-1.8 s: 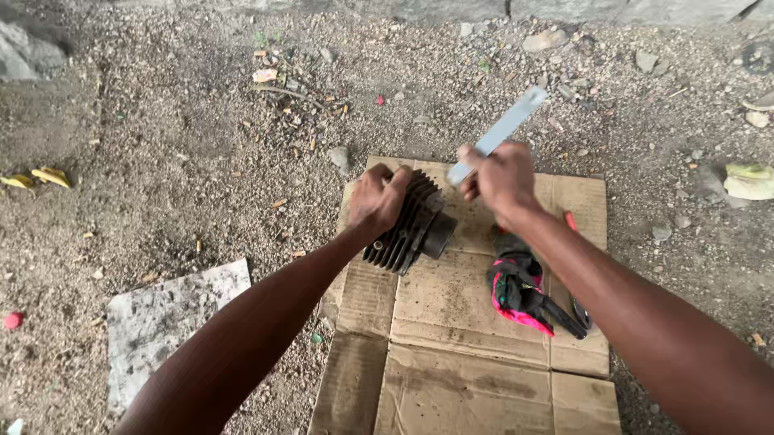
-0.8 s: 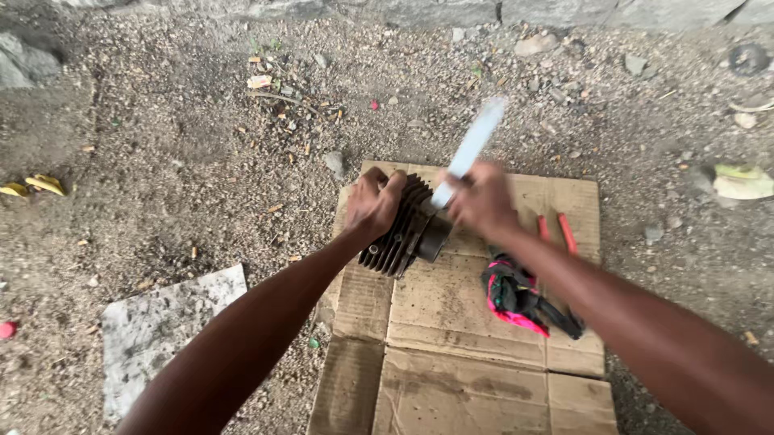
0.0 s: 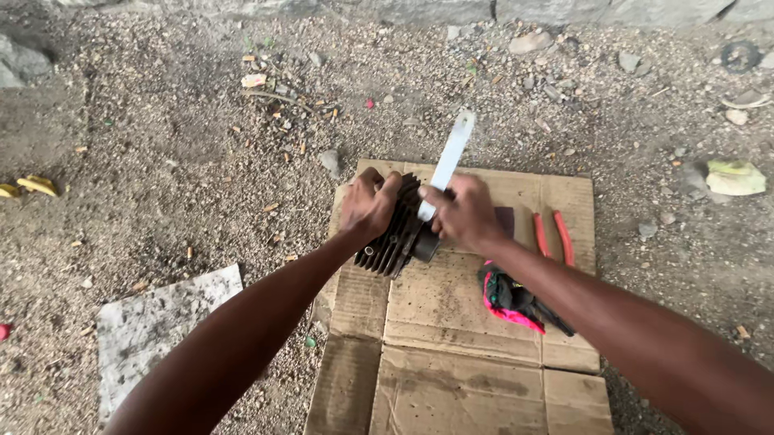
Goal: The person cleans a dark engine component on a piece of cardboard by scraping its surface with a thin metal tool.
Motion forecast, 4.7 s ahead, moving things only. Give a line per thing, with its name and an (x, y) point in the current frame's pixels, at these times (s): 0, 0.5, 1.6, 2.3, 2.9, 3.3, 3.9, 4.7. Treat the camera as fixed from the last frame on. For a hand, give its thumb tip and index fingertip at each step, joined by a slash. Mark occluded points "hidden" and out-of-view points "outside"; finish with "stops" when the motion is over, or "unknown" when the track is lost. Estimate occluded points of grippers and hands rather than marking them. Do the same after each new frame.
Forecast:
dark finned engine cylinder: (395, 231) (390, 231) (400, 228) (429, 227) (425, 220) stops
thin flat metal blade: (447, 164) (450, 170) (478, 149) (501, 132) (483, 157) (488, 147) (490, 145) (497, 134)
left hand: (396, 180)/(385, 184) (394, 181)/(383, 182) (398, 180)/(384, 181) (450, 154)/(412, 155) (443, 151)/(419, 166) (443, 151)/(416, 164) (446, 152)/(416, 161) (446, 153)/(424, 170)
right hand: (423, 192)/(428, 202) (427, 194)/(430, 193) (454, 175)/(454, 160) (550, 79)/(506, 132) (526, 94)/(501, 138) (480, 105)/(469, 139) (476, 109)/(481, 134) (479, 102)/(482, 128)

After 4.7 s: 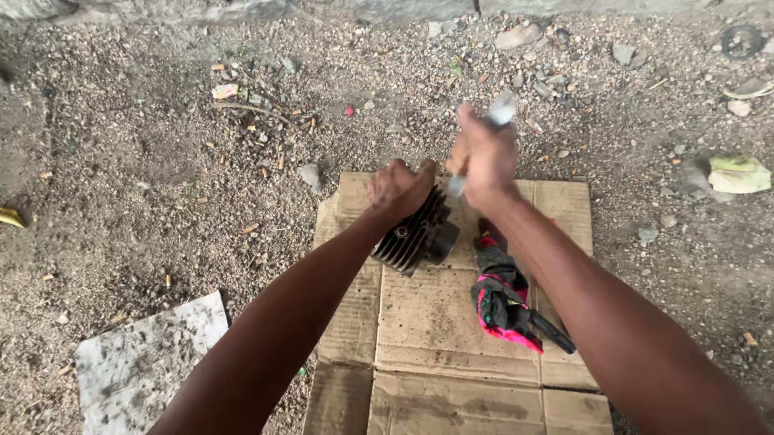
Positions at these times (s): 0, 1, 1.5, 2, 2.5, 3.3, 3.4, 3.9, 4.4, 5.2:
thin flat metal blade: (484, 144) (487, 148) (476, 160) (469, 173) (473, 169) (511, 147) (473, 183) (499, 162) (492, 162) (474, 182)
right hand: (464, 110)/(467, 138) (471, 122)/(483, 157) (456, 137)/(464, 167) (466, 150)/(454, 160) (456, 181)/(464, 186) (483, 159)/(479, 176) (454, 193)/(454, 201) (472, 171)/(469, 178) (466, 174)/(466, 183) (454, 191)/(455, 198)

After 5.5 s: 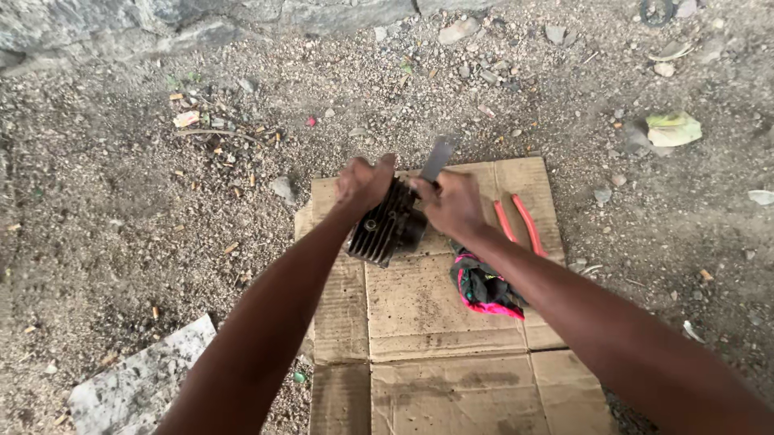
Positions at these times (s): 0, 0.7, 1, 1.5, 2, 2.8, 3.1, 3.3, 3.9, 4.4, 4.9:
dark finned engine cylinder: (386, 222) (384, 223) (386, 225) (387, 223) (382, 228) (386, 226) (386, 225) (384, 224) (379, 230) (354, 249) (355, 247)
thin flat metal blade: (431, 168) (434, 165) (436, 163) (436, 157) (418, 173) (422, 165) (424, 166) (427, 163) (442, 154) (406, 138) (409, 164)
left hand: (390, 157)/(370, 174) (391, 159)/(365, 170) (392, 159)/(378, 186) (393, 159)/(366, 169) (388, 165)/(375, 188) (393, 163)/(377, 179) (392, 162)/(370, 172) (391, 161)/(361, 164) (380, 167)/(370, 174) (333, 203)/(341, 209) (335, 199)/(341, 206)
right hand: (414, 176)/(422, 188) (433, 187)/(427, 187) (415, 183)/(422, 187) (415, 174)/(417, 182) (410, 185)/(410, 187) (415, 177)/(414, 184) (411, 180)/(417, 190) (410, 174)/(416, 187) (427, 179)/(434, 186) (406, 166)/(423, 169) (387, 193)/(390, 201)

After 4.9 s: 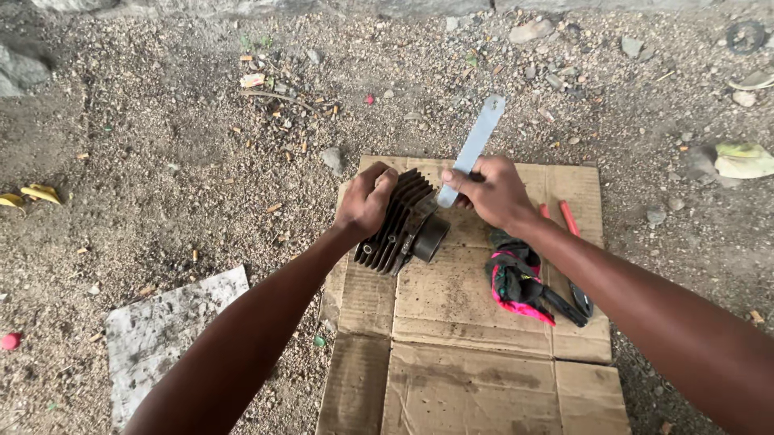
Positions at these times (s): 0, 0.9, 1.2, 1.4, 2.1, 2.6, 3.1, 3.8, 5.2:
dark finned engine cylinder: (400, 225) (405, 221) (399, 223) (403, 225) (428, 217) (434, 215) (416, 228) stops
thin flat metal blade: (472, 150) (484, 134) (457, 154) (482, 122) (500, 141) (519, 133) (475, 168) (465, 171) (468, 175)
left hand: (391, 173)/(394, 182) (399, 169)/(396, 174) (398, 166)/(397, 176) (403, 165)/(401, 169) (444, 152)/(413, 162) (455, 149)/(430, 169) (430, 165)/(413, 187) stops
right hand: (445, 176)/(444, 184) (453, 158)/(450, 169) (426, 185)/(445, 193) (452, 153)/(456, 162) (471, 164)/(477, 178) (489, 155)/(487, 164) (449, 191)/(453, 194) stops

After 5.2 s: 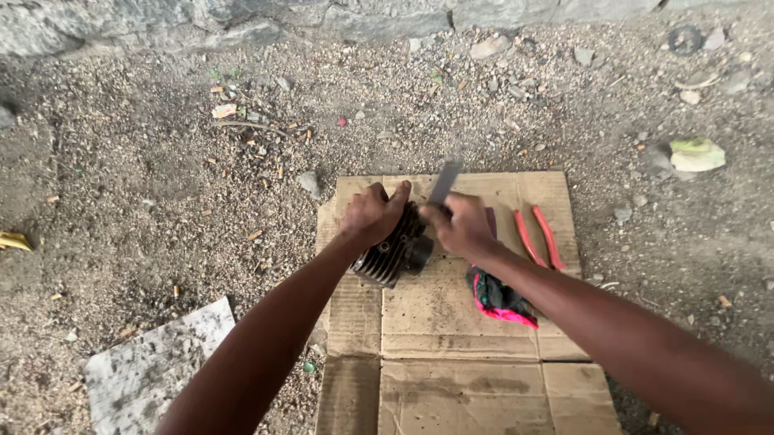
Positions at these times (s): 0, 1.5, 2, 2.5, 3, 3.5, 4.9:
thin flat metal blade: (439, 191) (452, 169) (454, 168) (445, 192) (462, 161) (441, 193) (456, 186)
right hand: (420, 209)/(424, 212) (442, 191)/(438, 192) (435, 198)/(435, 200) (438, 210)/(436, 209) (443, 189)/(440, 190) (421, 218)/(422, 218) (431, 199)/(435, 206)

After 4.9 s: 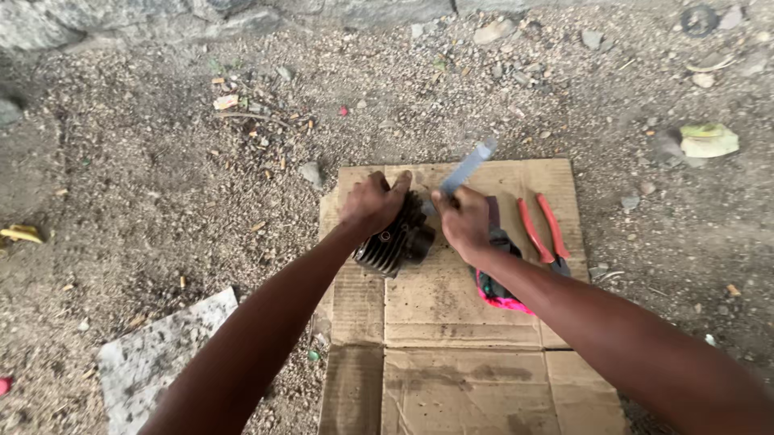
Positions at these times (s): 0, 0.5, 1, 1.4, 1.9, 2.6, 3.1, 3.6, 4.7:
dark finned engine cylinder: (394, 236) (393, 238) (395, 238) (390, 237) (393, 237) (394, 238) (395, 239) (406, 234) (398, 251)
thin flat metal blade: (458, 176) (458, 161) (459, 166) (452, 152) (467, 150) (464, 150) (442, 179) (471, 164) (458, 194)
left hand: (406, 176)/(384, 190) (404, 178)/(384, 192) (408, 178)/(384, 189) (404, 178)/(382, 193) (405, 179)/(383, 193) (408, 179)/(389, 197) (408, 178)/(385, 195) (411, 212)/(390, 205) (421, 196)/(409, 198)
right hand: (433, 190)/(437, 196) (445, 190)/(444, 193) (441, 199)/(441, 198) (430, 181)/(435, 186) (437, 169)/(438, 176) (434, 175)/(436, 173) (424, 198)/(425, 196) (446, 188)/(450, 193) (440, 213)/(442, 211)

